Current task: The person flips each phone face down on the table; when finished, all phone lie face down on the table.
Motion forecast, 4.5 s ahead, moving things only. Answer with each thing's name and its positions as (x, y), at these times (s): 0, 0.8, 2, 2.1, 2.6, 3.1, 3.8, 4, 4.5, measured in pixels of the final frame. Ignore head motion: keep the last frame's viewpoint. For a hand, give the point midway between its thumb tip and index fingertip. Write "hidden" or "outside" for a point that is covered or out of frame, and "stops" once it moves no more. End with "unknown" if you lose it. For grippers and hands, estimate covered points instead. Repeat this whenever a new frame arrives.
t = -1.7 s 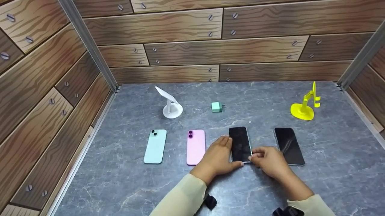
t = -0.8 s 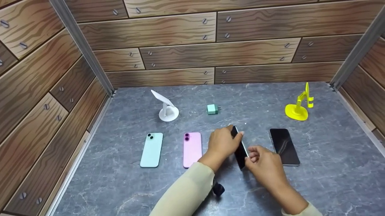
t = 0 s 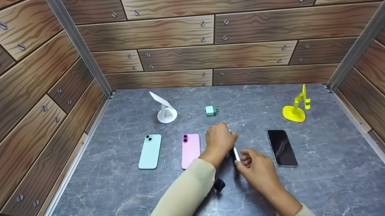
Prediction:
left hand: (235, 137) (229, 135) (234, 135) (234, 136) (235, 139) (235, 141) (239, 148) stops
right hand: (242, 159) (253, 157) (251, 158) (251, 158) (251, 157) (250, 157) (250, 158) (250, 158) (260, 154)

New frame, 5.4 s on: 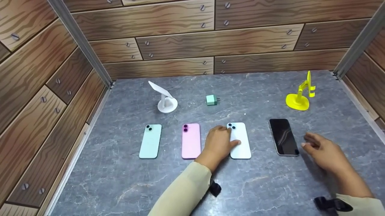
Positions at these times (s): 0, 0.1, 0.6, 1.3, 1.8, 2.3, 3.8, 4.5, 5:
white phone: (283, 137) (283, 137) (283, 137) (283, 137) (283, 137) (284, 137) (285, 132) (279, 136) (275, 139)
left hand: (239, 138) (239, 138) (239, 138) (271, 141) (282, 145) (283, 147) (282, 136) (274, 118) (270, 122)
right hand: (306, 139) (301, 140) (295, 141) (296, 141) (296, 141) (296, 142) (297, 146) (291, 150) (286, 155)

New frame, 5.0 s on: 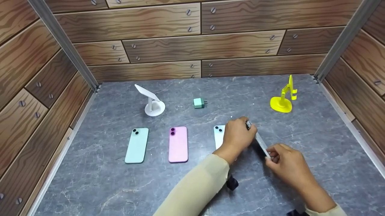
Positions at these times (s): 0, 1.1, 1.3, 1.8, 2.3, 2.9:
white phone: (259, 140) (262, 141) (263, 141) (268, 144) stops
left hand: (254, 124) (256, 124) (257, 124) (263, 135) (261, 137) (263, 139)
right hand: (270, 156) (275, 155) (274, 155) (279, 155) stops

